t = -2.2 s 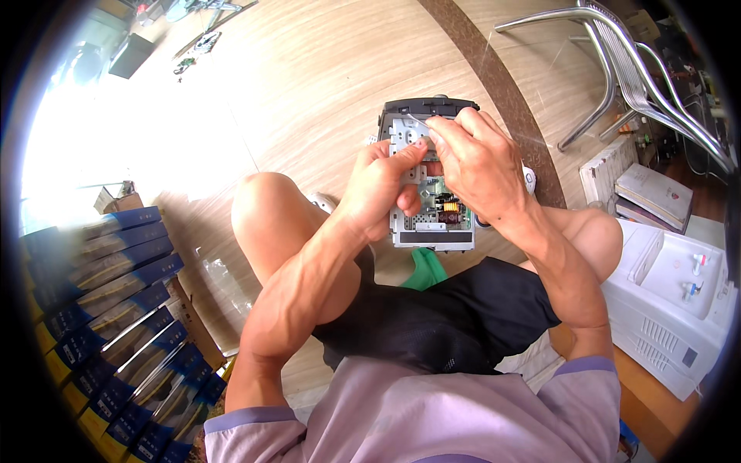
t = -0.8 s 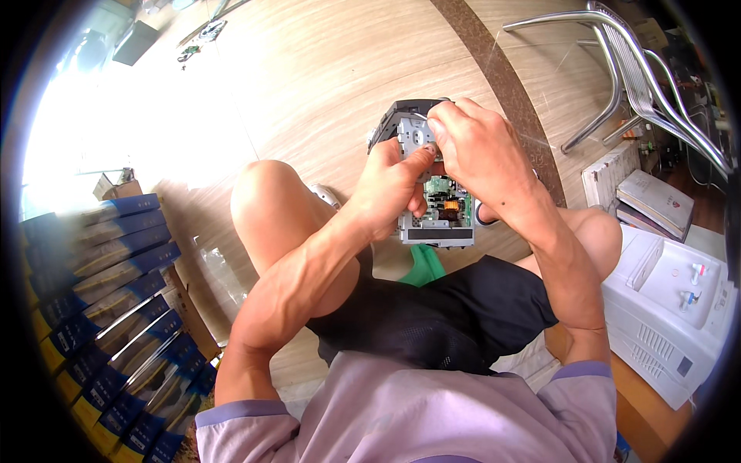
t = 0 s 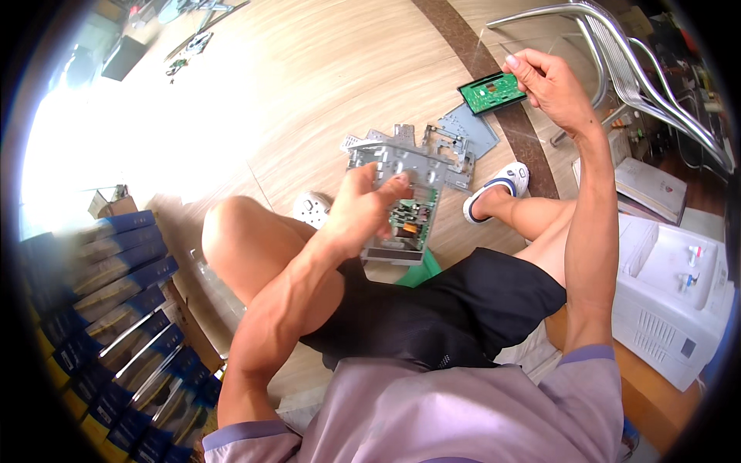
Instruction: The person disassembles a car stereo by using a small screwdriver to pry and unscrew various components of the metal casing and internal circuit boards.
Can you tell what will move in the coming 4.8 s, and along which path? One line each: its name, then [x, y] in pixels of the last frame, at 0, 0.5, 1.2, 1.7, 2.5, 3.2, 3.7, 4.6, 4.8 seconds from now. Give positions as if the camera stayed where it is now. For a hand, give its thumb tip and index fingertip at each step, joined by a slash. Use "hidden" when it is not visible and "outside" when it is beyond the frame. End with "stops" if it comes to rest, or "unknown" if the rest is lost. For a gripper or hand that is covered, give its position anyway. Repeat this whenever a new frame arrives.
gray metal car stereo chassis: [399, 199] [338, 162] [326, 77] [367, 79] [316, 85] [306, 113] [313, 106] [302, 98] [304, 98]
black faceplate with green circuit board: [492, 93] [492, 93] [492, 93] [492, 93] [491, 96] [459, 67] [392, 73] [377, 87] [367, 88]
green-handled screwdriver: hidden hidden hidden [530, 121] [516, 145] [490, 123] [432, 130] [425, 148] [420, 155]
left hand: [396, 175]/[402, 183] [272, 130]/[285, 122] [323, 43]/[325, 56] [347, 86]/[339, 97] [306, 117]/[310, 118] [290, 145]/[293, 147] [297, 152]/[296, 143] [270, 119]/[286, 119] [278, 101]/[288, 108]
right hand: [505, 55]/[504, 71] [609, 64]/[591, 70] [573, 67]/[559, 79] [525, 127]/[523, 135] [521, 111]/[516, 118] [497, 90]/[496, 98] [436, 97]/[428, 103] [421, 115]/[417, 122] [413, 125]/[415, 130]

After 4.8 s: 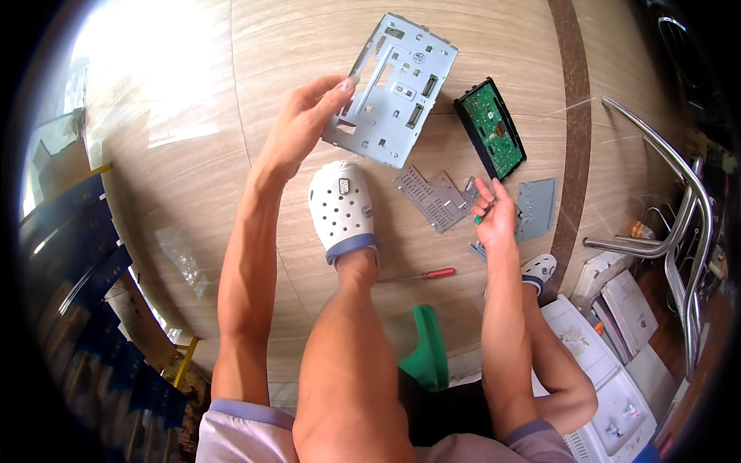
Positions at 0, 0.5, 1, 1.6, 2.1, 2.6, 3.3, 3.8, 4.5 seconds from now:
gray metal car stereo chassis: [391, 90] [399, 100] [398, 112] [410, 124] stops
green-handled screwdriver: [479, 218] [435, 265] [448, 260] [468, 229] [497, 189] [421, 201] [406, 208] [406, 205] [384, 195]
left hand: [350, 78]/[355, 85] [371, 74]/[375, 101] [381, 83]/[375, 112] [395, 81]/[379, 118] [369, 72]/[375, 102] [347, 100]/[362, 120] [346, 100]/[360, 116] [349, 100]/[363, 114] [356, 97]/[366, 123]
right hand: [491, 181]/[486, 180] [424, 270]/[424, 246] [441, 264]/[441, 241] [466, 238]/[468, 222] [484, 184]/[492, 167] [403, 204]/[417, 188] [395, 206]/[405, 193] [394, 205]/[403, 190] [366, 200]/[387, 197]

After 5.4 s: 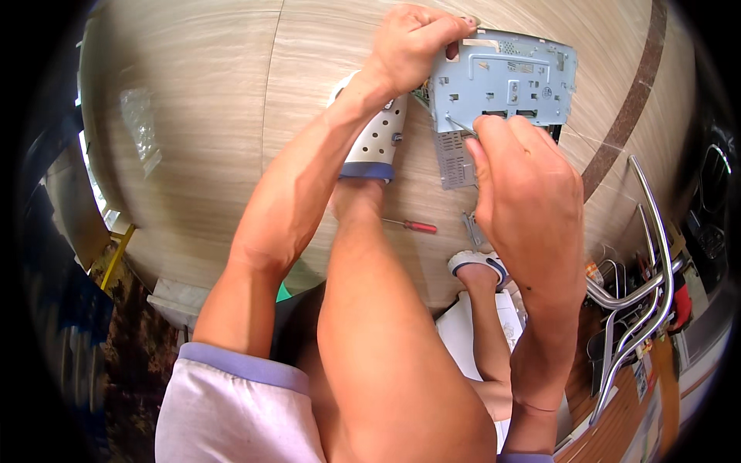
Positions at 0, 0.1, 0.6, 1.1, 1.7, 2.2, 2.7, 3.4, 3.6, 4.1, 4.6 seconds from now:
green-handled screwdriver: [467, 130] [467, 127] [476, 144] [477, 135] [501, 161] [491, 152] [498, 158] [453, 113] [454, 116] [455, 127] [457, 139]
left hand: [467, 21]/[456, 52] [468, 21]/[458, 51] [469, 21]/[461, 48] [472, 23]/[459, 51] [471, 24]/[459, 51] [476, 22]/[475, 47] [464, 48]/[454, 25] [418, 127]/[430, 113] [414, 123]/[429, 109] [404, 118]/[416, 101] [409, 114]/[422, 97]
right hand: [480, 141]/[491, 140] [476, 144]/[482, 131] [475, 143]/[477, 112] [479, 133]/[491, 115] [478, 135]/[496, 122] [482, 141]/[495, 117] [471, 142]/[490, 116] [452, 143]/[473, 114] [455, 136]/[478, 108] [442, 152]/[470, 126] [448, 146]/[469, 126]

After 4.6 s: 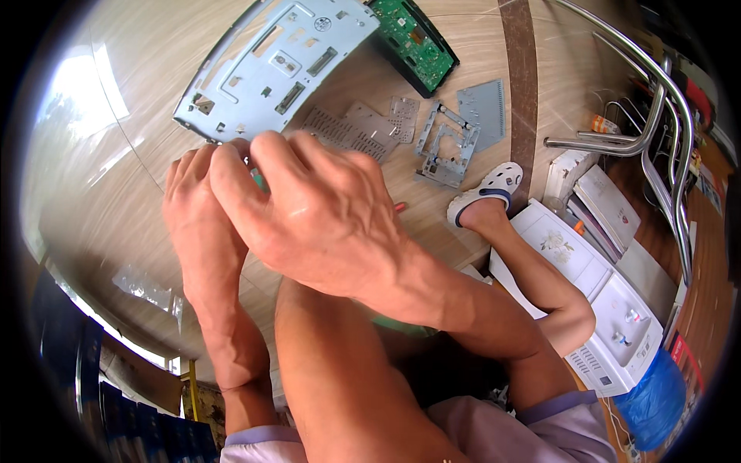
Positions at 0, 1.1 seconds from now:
green-handled screwdriver: [256, 176] [249, 162]
left hand: [242, 172]/[240, 151] [267, 164]/[255, 164]
right hand: [260, 184]/[251, 159] [259, 171]/[239, 133]

